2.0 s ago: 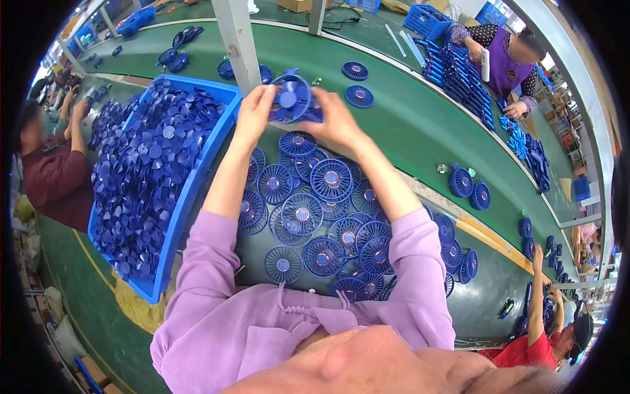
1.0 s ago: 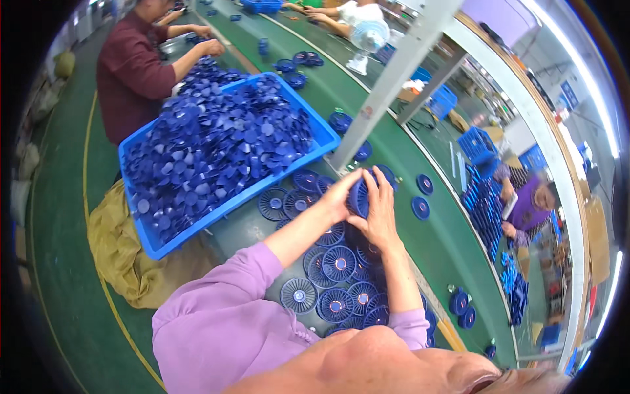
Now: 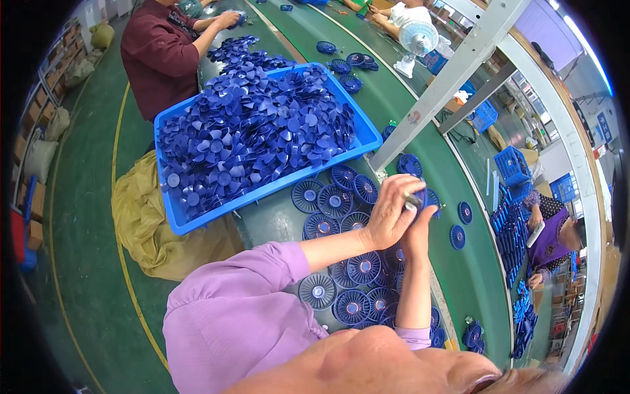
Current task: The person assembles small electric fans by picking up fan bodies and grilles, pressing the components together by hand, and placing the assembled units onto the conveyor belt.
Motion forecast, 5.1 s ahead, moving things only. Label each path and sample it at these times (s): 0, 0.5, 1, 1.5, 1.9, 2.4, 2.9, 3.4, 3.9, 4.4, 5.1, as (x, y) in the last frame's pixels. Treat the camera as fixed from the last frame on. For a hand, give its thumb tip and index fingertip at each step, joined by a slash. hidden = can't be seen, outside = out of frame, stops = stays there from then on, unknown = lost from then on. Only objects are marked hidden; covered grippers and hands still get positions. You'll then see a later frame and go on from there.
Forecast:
blue fan body with blades: (416, 200) (413, 197) (415, 205) (467, 233) (487, 357) stops
round blue fan grille: (421, 201) (417, 200) (419, 205) (464, 231) (488, 357) stops
blue fan body with blades: (390, 134) (390, 134) (390, 134) (390, 134) (390, 134) (390, 134) (436, 187) (459, 232) (442, 212) (360, 202) (360, 199)
blue fan body with blades: (408, 165) (408, 165) (408, 165) (408, 165) (408, 165) (408, 165) (408, 165) (452, 238) (428, 217) hidden hidden
blue fan body with blades: (431, 202) (431, 202) (431, 202) (431, 202) (431, 202) (431, 202) (431, 202) (481, 270) (467, 264) (400, 244) (411, 243)
round blue fan grille: (457, 237) (457, 237) (457, 237) (457, 237) (457, 237) (496, 246) (494, 259) (473, 265) (447, 248) (385, 223) hidden
round blue fan grille: (465, 213) (465, 213) (465, 213) (465, 213) (465, 213) (497, 245) (494, 258) (482, 267) (469, 261) (403, 240) (416, 244)
left hand: (416, 209)/(421, 185) (404, 189)/(409, 174) (411, 200)/(413, 177) (412, 212)/(415, 186) (402, 218)/(409, 203) (408, 192)/(419, 177) (418, 169)/(414, 167) (432, 211)/(436, 206) (405, 181)/(413, 175) (347, 168)/(348, 162) (393, 183)/(409, 195)
right hand: (435, 203)/(409, 188) (405, 215)/(425, 184) (428, 206)/(410, 191) (429, 214)/(437, 205) (465, 265)/(482, 263) (469, 230)/(483, 232) (463, 251)/(475, 247) (434, 263)/(454, 243) (420, 251)/(440, 221) (361, 235)/(384, 197) (369, 229)/(412, 192)

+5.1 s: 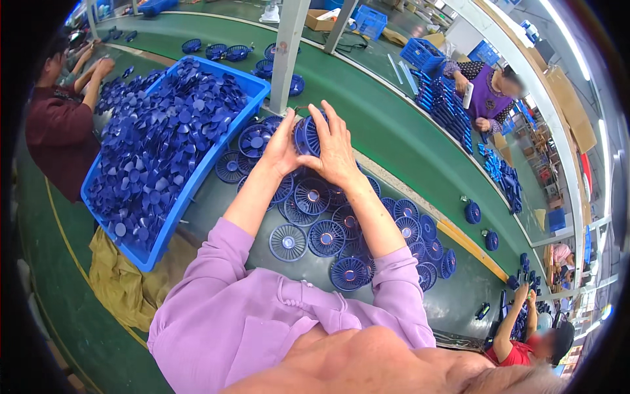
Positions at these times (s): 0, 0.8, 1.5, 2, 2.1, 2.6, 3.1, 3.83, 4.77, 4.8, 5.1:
blue fan body with blades: hidden (286, 158) (286, 158) (286, 158) (286, 158) (299, 134) (285, 114) (329, 146) (345, 139) (348, 140) (357, 135)
blue fan body with blades: (303, 137) (322, 124) (331, 131) (448, 175) stops
round blue fan grille: (311, 136) (329, 124) (334, 128) (449, 174) stops
round blue fan grille: (312, 195) (312, 195) (312, 195) (312, 195) (312, 195) (292, 191) (289, 169) (336, 148) (349, 142) (351, 144) (359, 138)
left hand: (295, 112)/(315, 114) (317, 127)/(317, 109) (332, 135)/(324, 108) (283, 148)/(283, 140) (286, 147)/(285, 139) (294, 119)/(288, 115) (280, 101)/(281, 101) (325, 127)/(342, 131) (329, 137)/(331, 121) (328, 136)/(331, 122) (329, 143)/(328, 124)
right hand: (294, 162)/(312, 109) (326, 134)/(328, 107) (336, 130)/(321, 125) (349, 158)/(359, 138) (306, 185)/(305, 158) (271, 202)/(267, 183) (278, 195)/(283, 173) (328, 162)/(345, 126) (329, 154)/(349, 126) (329, 158)/(350, 126) (335, 150)/(345, 127)

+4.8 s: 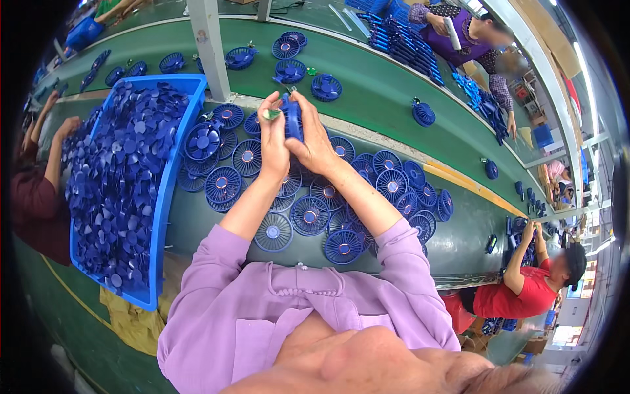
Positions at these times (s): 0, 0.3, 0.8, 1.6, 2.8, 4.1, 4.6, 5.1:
blue fan body with blades: (289, 118) (299, 112) (396, 105) (461, 128) stops
round blue fan grille: (296, 119) (307, 113) (397, 104) (462, 127) stops
blue fan body with blades: (326, 88) (326, 88) (326, 88) (335, 101) hidden (315, 99) (323, 87) (332, 97)
blue fan body with blades: (289, 72) (289, 72) (289, 72) (277, 81) (329, 107) (433, 130) stops
round blue fan grille: hidden hidden hidden hidden (351, 108) (435, 129) stops
round blue fan grille: (285, 48) (285, 48) (285, 48) (285, 48) (285, 48) (285, 48) (347, 74) (325, 100)
left hand: (277, 112)/(277, 95) (280, 120)/(273, 99) (334, 95)/(332, 81) (289, 91)/(289, 69) (302, 87)/(306, 83) (310, 92)/(305, 82) (315, 75)/(317, 80) (323, 77)/(340, 81)
right hand: (284, 135)/(298, 93) (288, 125)/(294, 96) (376, 97)/(390, 92) (336, 115)/(343, 97) (319, 127)/(336, 86) (370, 95)/(385, 78) (348, 81)/(364, 57) (332, 114)/(348, 77)

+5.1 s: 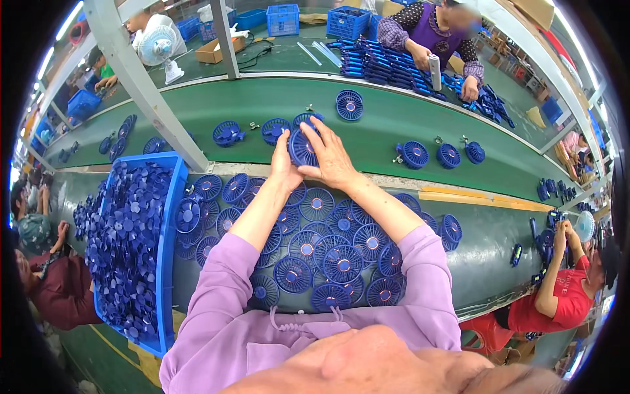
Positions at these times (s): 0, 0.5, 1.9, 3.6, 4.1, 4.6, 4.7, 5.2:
blue fan body with blades: (298, 148) (315, 138) (333, 150) (456, 123) stops
round blue fan grille: (305, 147) (328, 140) (345, 153) (457, 122) stops
round blue fan grille: (348, 104) (348, 104) (348, 104) (399, 126) (436, 181) (453, 218) (458, 218) (375, 152)
blue fan body with blades: (307, 121) (307, 121) (307, 121) (378, 148) (320, 177) (312, 186) stops
blue fan body with blades: (276, 131) (276, 131) hidden (340, 141) (278, 193) (273, 186) stops
blue fan body with blades: (227, 133) (227, 133) (227, 133) (227, 133) (227, 133) (328, 137) (327, 137) (349, 149)
left hand: (286, 128)/(306, 127) (323, 145)/(310, 118) (339, 157)/(323, 124) (368, 140)/(365, 139) (307, 169)/(302, 166) (312, 133)/(315, 119) (318, 129)/(322, 114) (333, 142)/(336, 131)
right hand: (300, 167)/(307, 124) (334, 124)/(303, 126) (354, 135)/(318, 137) (391, 116)/(396, 111) (429, 173)/(428, 165) (448, 209)/(454, 192) (452, 207)/(455, 192) (385, 147)/(385, 129)

